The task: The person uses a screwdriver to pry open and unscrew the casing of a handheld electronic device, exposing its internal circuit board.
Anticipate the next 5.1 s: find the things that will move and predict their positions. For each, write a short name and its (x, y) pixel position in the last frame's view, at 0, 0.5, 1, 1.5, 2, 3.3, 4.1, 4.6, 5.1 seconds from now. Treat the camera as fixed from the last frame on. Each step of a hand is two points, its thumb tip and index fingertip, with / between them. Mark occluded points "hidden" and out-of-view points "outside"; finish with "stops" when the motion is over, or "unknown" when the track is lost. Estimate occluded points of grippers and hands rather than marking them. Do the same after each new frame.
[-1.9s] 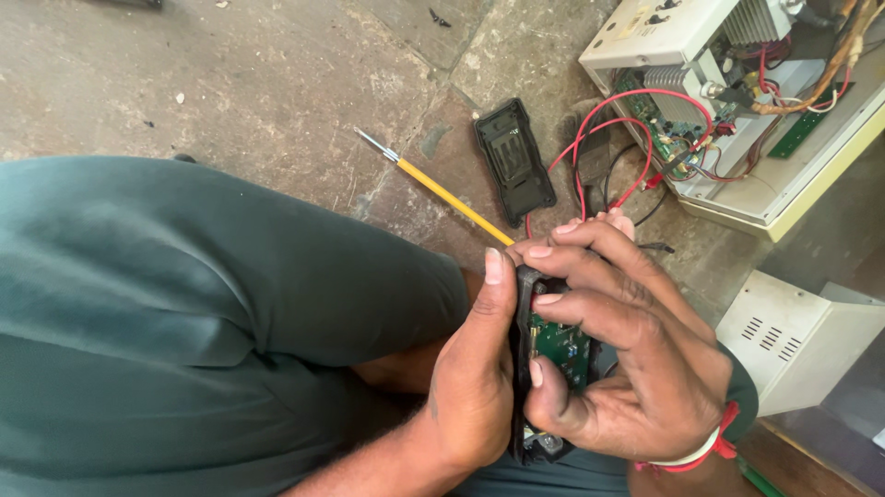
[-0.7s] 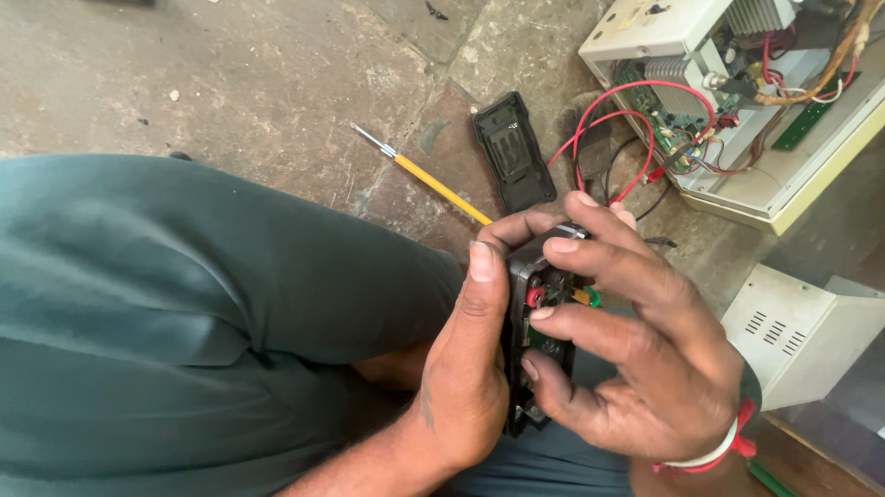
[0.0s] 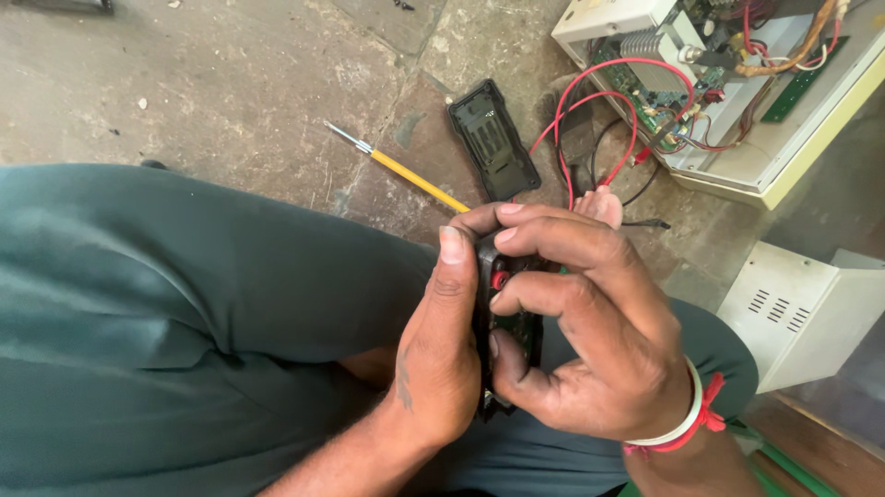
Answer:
open black multimeter with green circuit board: (512, 326) (512, 321) (508, 325) (505, 317) (525, 330) (529, 322) (540, 321) (590, 429) (590, 411)
left hand: (444, 238)/(525, 214) (437, 235)/(528, 210) (436, 231)/(531, 210) (404, 209)/(530, 194) (427, 209)/(556, 214) (467, 211)/(539, 199) (479, 201)/(601, 207) (526, 247)/(616, 258) (542, 256)/(620, 253)
right hand: (495, 320)/(512, 297) (486, 318)/(512, 292) (491, 320)/(507, 297) (522, 321)/(545, 285) (673, 302)/(702, 257) (535, 336)/(561, 304) (615, 388)/(693, 356) (682, 434)/(676, 320) (671, 429)/(645, 308)

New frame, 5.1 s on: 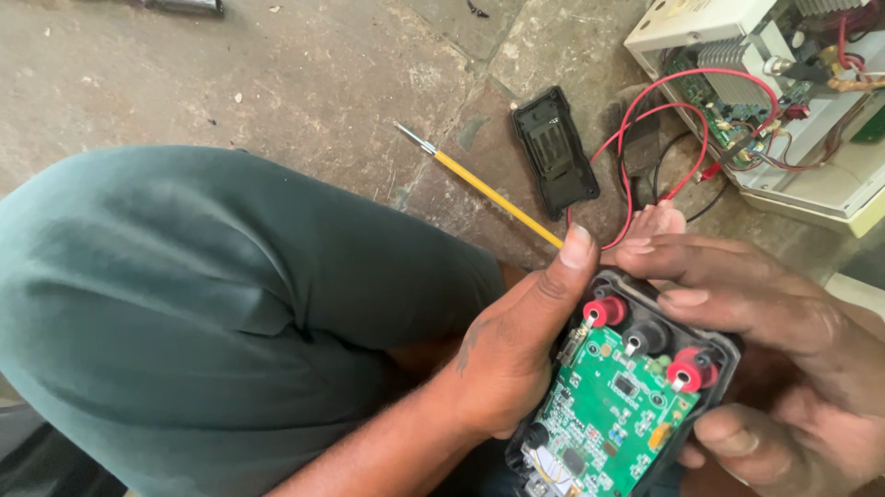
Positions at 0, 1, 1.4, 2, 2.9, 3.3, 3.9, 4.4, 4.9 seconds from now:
open black multimeter with green circuit board: (615, 400) (763, 410) (773, 405) (783, 395) (793, 379) (798, 381) (688, 281) (565, 248) (613, 343)
yellow screwdriver shaft: (491, 195) (491, 195) (491, 195) (491, 195) (491, 195) (491, 195) (491, 195) (491, 195) outside
green screwdriver handle: (619, 284) (619, 284) (619, 284) (619, 284) (619, 284) (619, 284) hidden hidden (733, 268)
left hand: (573, 235)/(656, 246) (689, 366)/(701, 400) (687, 360)/(727, 383) (693, 352)/(757, 354) (694, 339)/(761, 335) (700, 342)/(768, 323) (623, 241)/(666, 217) (473, 249)/(526, 159) (474, 383)/(547, 213)
right hand: (708, 416)/(684, 288) outside/(785, 321) outside/(787, 316) outside/(797, 289) outside/(805, 262) outside/(814, 261) (883, 191)/(810, 151) (544, 251)/(548, 225) (824, 166)/(795, 153)

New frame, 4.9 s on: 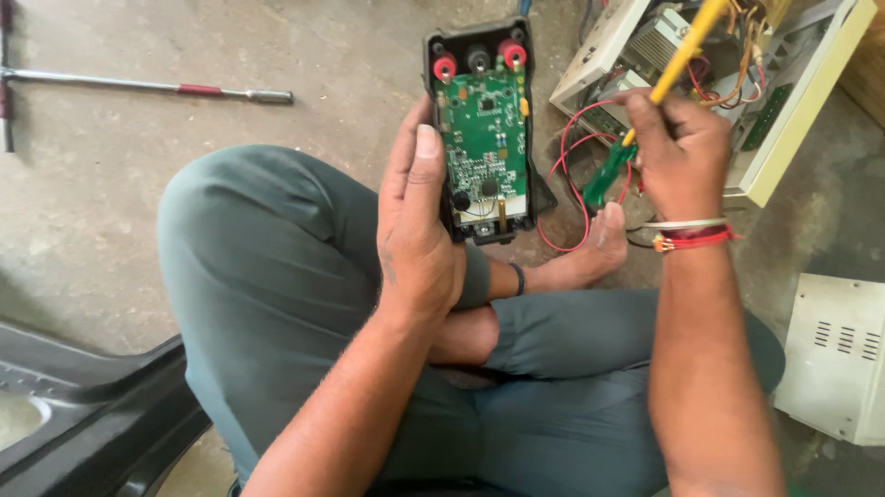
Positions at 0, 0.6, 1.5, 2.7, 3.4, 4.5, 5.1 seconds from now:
open black multimeter with green circuit board: (483, 134) (458, 109) (463, 115) (455, 150) (441, 149) (441, 146) (432, 142)
yellow screwdriver shaft: (684, 52) (726, 153) (686, 227) (499, 239) (467, 210) (472, 203) (468, 200)
green screwdriver handle: (608, 174) (560, 17) (538, 203) hidden hidden hidden (441, 222)
left hand: (420, 137)/(445, 93) (388, 117)/(410, 65) (396, 122)/(422, 77) (347, 108)/(446, 71) (329, 114)/(409, 88) (311, 106)/(414, 89) (301, 112)/(417, 91)
right hand: (627, 103)/(616, 105) (675, 120)/(654, 88) (545, 205)/(557, 201) (507, 262)/(485, 212) (506, 255)/(477, 210) (508, 235)/(486, 204) (515, 240)/(486, 204)

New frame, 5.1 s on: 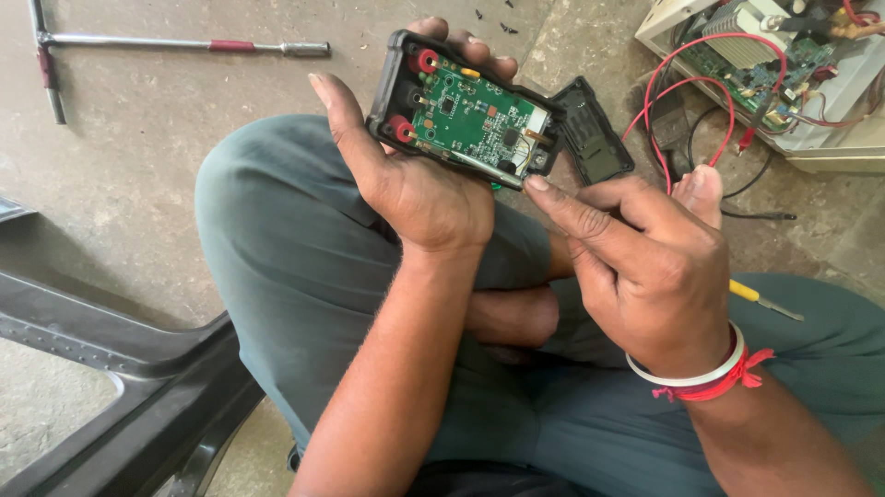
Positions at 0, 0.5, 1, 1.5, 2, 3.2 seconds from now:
open black multimeter with green circuit board: (467, 113) (468, 114) (460, 118) (465, 121) (477, 128) (481, 128)
yellow screwdriver shaft: (514, 181) (515, 184) (497, 200) (511, 214) (520, 214) (519, 217)
left hand: (314, 92)/(443, 50) (326, 88)/(444, 49) (336, 96)/(422, 54) (351, 122)/(422, 75) (362, 122)/(429, 79) (369, 116)/(437, 74)
right hand: (575, 226)/(535, 187) (574, 229)/(528, 190) (532, 237)/(510, 193) (534, 249)/(519, 198) (542, 249)/(526, 196) (542, 247)/(531, 203)

